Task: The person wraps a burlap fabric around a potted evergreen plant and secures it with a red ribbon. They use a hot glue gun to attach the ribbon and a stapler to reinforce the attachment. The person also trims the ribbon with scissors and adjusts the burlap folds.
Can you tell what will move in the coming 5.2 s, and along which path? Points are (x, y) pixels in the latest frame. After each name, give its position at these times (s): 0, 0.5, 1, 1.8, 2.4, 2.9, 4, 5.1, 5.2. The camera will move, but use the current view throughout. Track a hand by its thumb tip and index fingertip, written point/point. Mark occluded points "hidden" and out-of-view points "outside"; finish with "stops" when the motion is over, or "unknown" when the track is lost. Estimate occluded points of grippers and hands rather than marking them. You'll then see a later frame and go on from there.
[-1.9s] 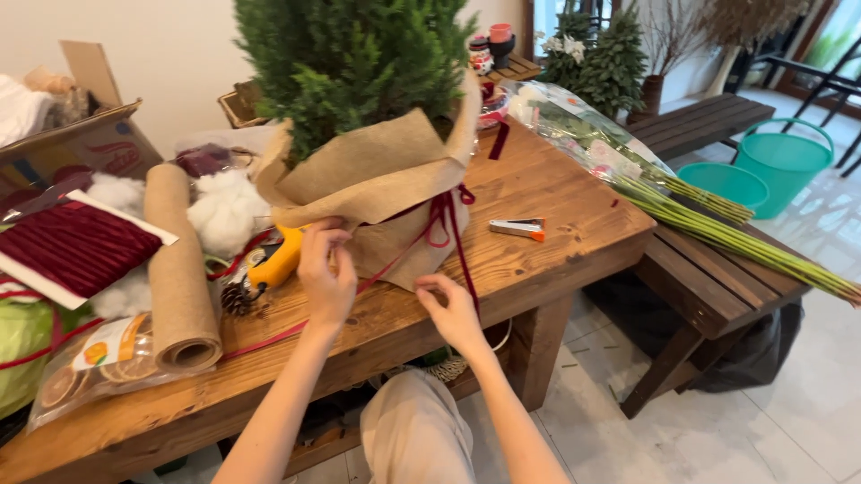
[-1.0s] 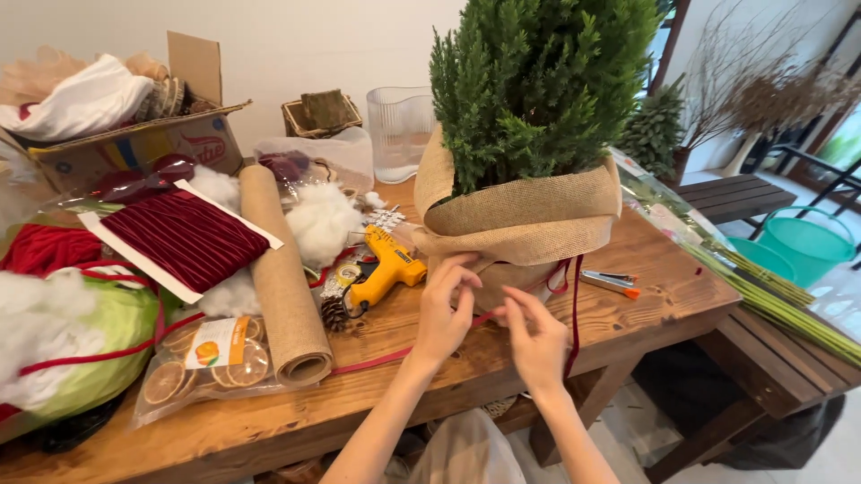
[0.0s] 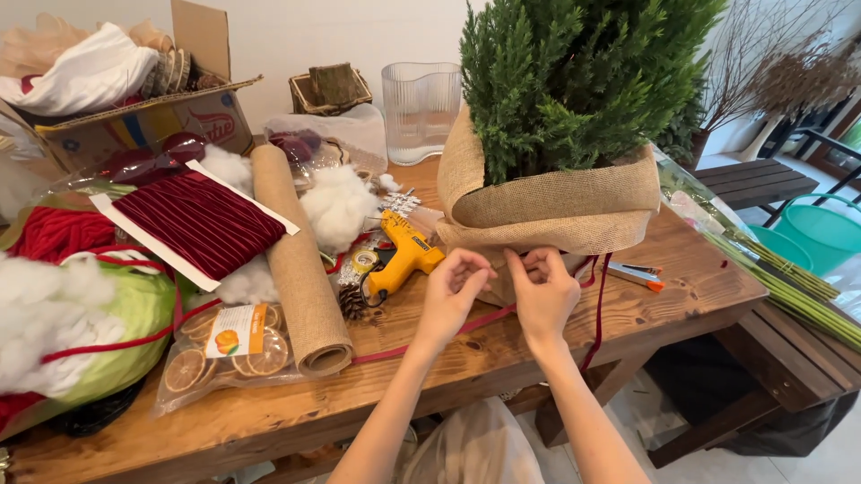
left hand: (488, 271)/(491, 266) (470, 287)/(472, 293) (471, 307)/(493, 302) (471, 313)/(492, 305) (466, 306)/(488, 296) (478, 309)/(490, 299) (470, 312)/(489, 283) (480, 326)/(474, 281) (480, 327)/(475, 281)
right hand: (510, 251)/(523, 262) (536, 282)/(522, 275) (498, 309)/(498, 292) (503, 307)/(500, 311) (503, 303)/(495, 298) (501, 302)/(496, 298) (471, 315)/(465, 306) (484, 305)/(477, 314) (484, 307)/(477, 315)

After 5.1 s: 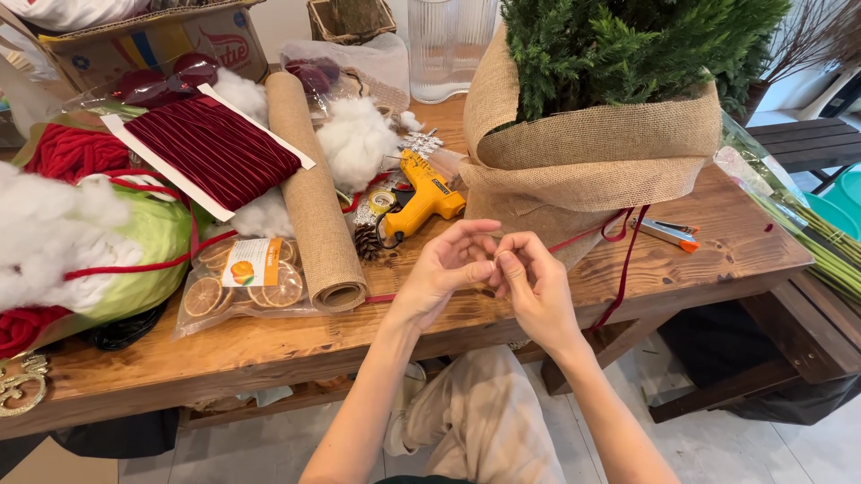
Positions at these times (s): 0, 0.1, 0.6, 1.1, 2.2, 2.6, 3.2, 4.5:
burlap roll: (315, 194) (315, 194) (315, 194) (315, 194) (315, 194) (315, 194) (315, 194) (284, 208)
left hand: (499, 271)/(496, 224) (499, 271)/(497, 223) (491, 276)/(488, 222) (421, 204)/(427, 218) (516, 67)/(517, 84) (485, 113)/(477, 130) (443, 304)/(424, 272) (349, 275)/(339, 261)
right hand: (505, 250)/(497, 259) (504, 252)/(497, 260) (512, 248)/(502, 256) (531, 236)/(528, 220) (515, 228)/(530, 205) (617, 213)/(614, 205) (637, 212)/(642, 193) (618, 233)/(626, 212)

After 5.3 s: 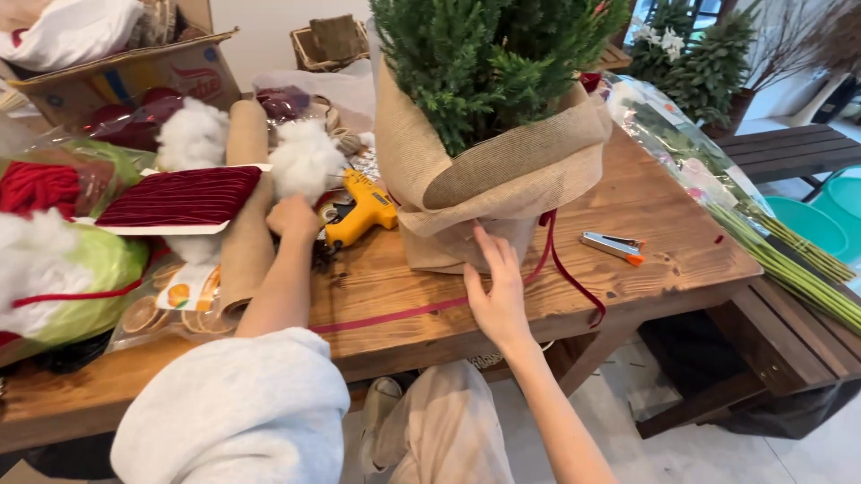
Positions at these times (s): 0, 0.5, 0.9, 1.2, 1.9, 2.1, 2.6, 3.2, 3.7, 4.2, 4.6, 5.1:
green-handled scissors: hidden hidden (276, 181) (254, 226) (170, 211) (258, 256) (533, 454) (569, 446) (508, 382) (496, 372) stops
burgundy ribbon length: (546, 235) (546, 235) (546, 235) (546, 235) (546, 235) (546, 235) (546, 235) (545, 257) (510, 280) (489, 282) (482, 280) (480, 279)
left hand: (307, 208)/(304, 212) (280, 225)/(259, 198) (267, 183)/(271, 182) (255, 228)/(248, 173) (231, 196)/(235, 192) (290, 283)/(307, 275) (450, 357)/(455, 360) (489, 311)/(503, 299) (485, 329)/(466, 326) (466, 334)/(437, 328) (464, 335)/(432, 325) (464, 336)/(433, 319)
right hand: (468, 267)/(473, 227) (469, 265)/(480, 228) (466, 265)/(481, 227) (458, 272)/(473, 231) (416, 282)/(410, 271) (325, 288)/(315, 264) (497, 476)/(505, 459) (571, 462)/(547, 482) (521, 407)/(496, 418) (503, 399)/(513, 404) (503, 394)/(524, 400) (497, 390)/(521, 400)

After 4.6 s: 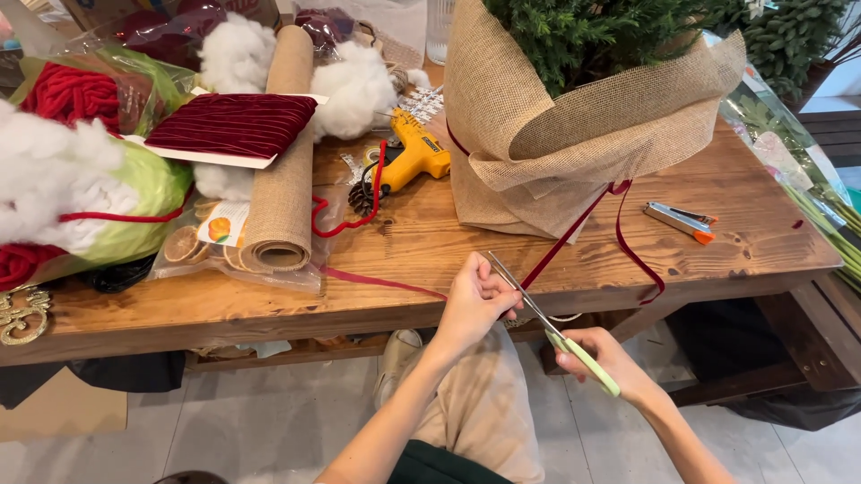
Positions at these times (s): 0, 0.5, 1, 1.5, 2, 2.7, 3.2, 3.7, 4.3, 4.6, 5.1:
potted evergreen wrapped in burlap: (579, 110) (579, 110) (579, 110) (579, 110) (579, 83) (585, 77) (590, 80) (593, 58) (588, 78) stops
green-handled scissors: (554, 332) (552, 329) (490, 288) (441, 260) stops
burgundy ribbon length: (565, 237) (563, 235) (540, 188) stops
left hand: (518, 294)/(485, 280) (516, 295)/(485, 274) (350, 200)/(330, 182) (442, 139)/(446, 124) (424, 68)/(454, 79) (411, 81)/(440, 88) (572, 117)/(595, 77) (557, 102)/(617, 105) (533, 114)/(538, 125) (419, 76)/(448, 65) (425, 65)/(440, 46)
right hand: (553, 358)/(572, 366) (546, 353)/(569, 366) (498, 318)/(520, 316) (549, 235)/(561, 214) (542, 192)/(609, 173) (611, 184)/(626, 153) (615, 183)/(632, 182) (609, 158)/(639, 180) (607, 179)/(612, 165) (606, 172)/(610, 166) (611, 179)/(611, 170)

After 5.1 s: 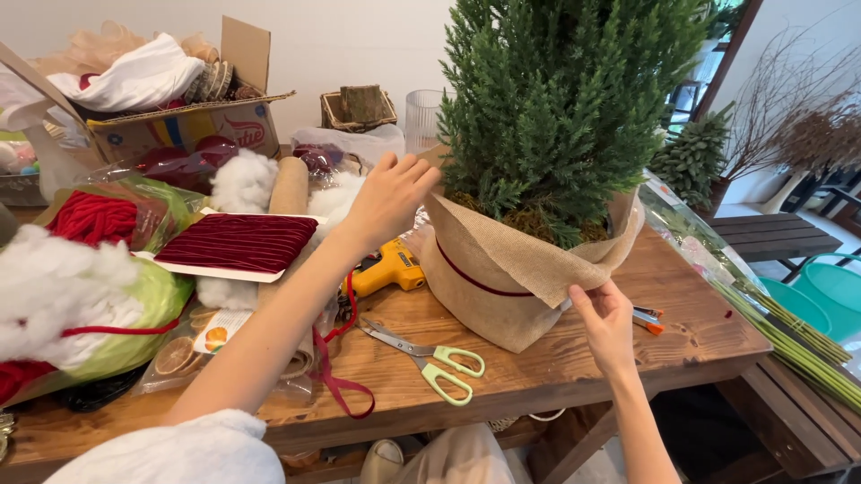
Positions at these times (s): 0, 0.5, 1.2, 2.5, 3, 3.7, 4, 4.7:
potted evergreen wrapped in burlap: (541, 212) (535, 206) (534, 206) (542, 215) (538, 215) (538, 217) (539, 214) (558, 215)
left hand: (415, 197)/(429, 185) (394, 177)/(413, 173) (424, 164)/(411, 173) (447, 209)/(419, 206) (419, 165)/(428, 187) (537, 269)/(519, 293) (526, 271)/(506, 292) (547, 281)/(524, 288)
right hand: (570, 283)/(569, 276) (571, 288)/(567, 268) (570, 291)/(571, 279) (555, 291)/(561, 285) (554, 286)/(558, 278) (548, 283)/(565, 285) (552, 281)/(565, 285) (567, 285)/(573, 296)

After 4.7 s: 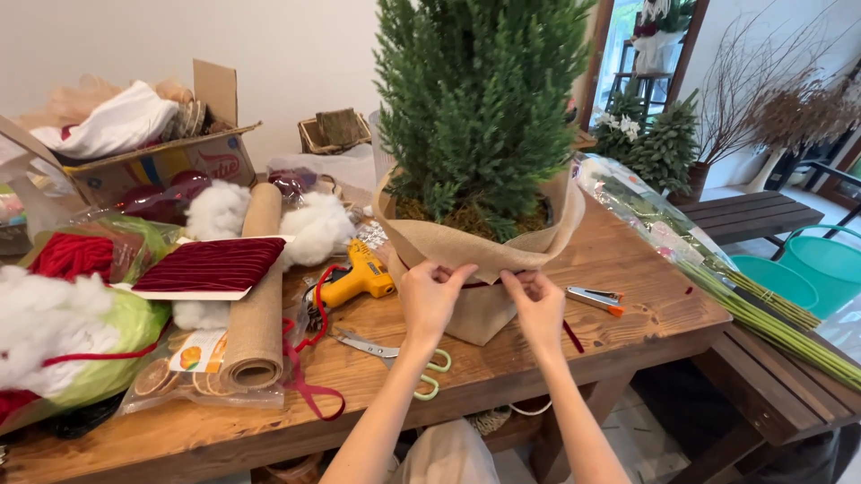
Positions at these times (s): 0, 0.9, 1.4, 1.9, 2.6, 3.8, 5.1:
potted evergreen wrapped in burlap: (479, 208) (487, 212) (474, 217) (472, 217) (467, 216) stops
yellow hot glue gun: (358, 276) (358, 276) (358, 276) (358, 271) (338, 245) (432, 322) (455, 329)
left hand: (477, 270)/(459, 278) (481, 265)/(462, 276) (466, 271)/(452, 283) (369, 293)/(363, 269) (330, 288)/(338, 254) (420, 354)/(414, 334) (449, 363)/(427, 337)
right hand: (500, 272)/(508, 282) (503, 271)/(506, 279) (495, 268)/(499, 277) (491, 269)/(508, 269) (489, 271)/(501, 266) (533, 264)/(520, 263) (522, 269)/(525, 275)

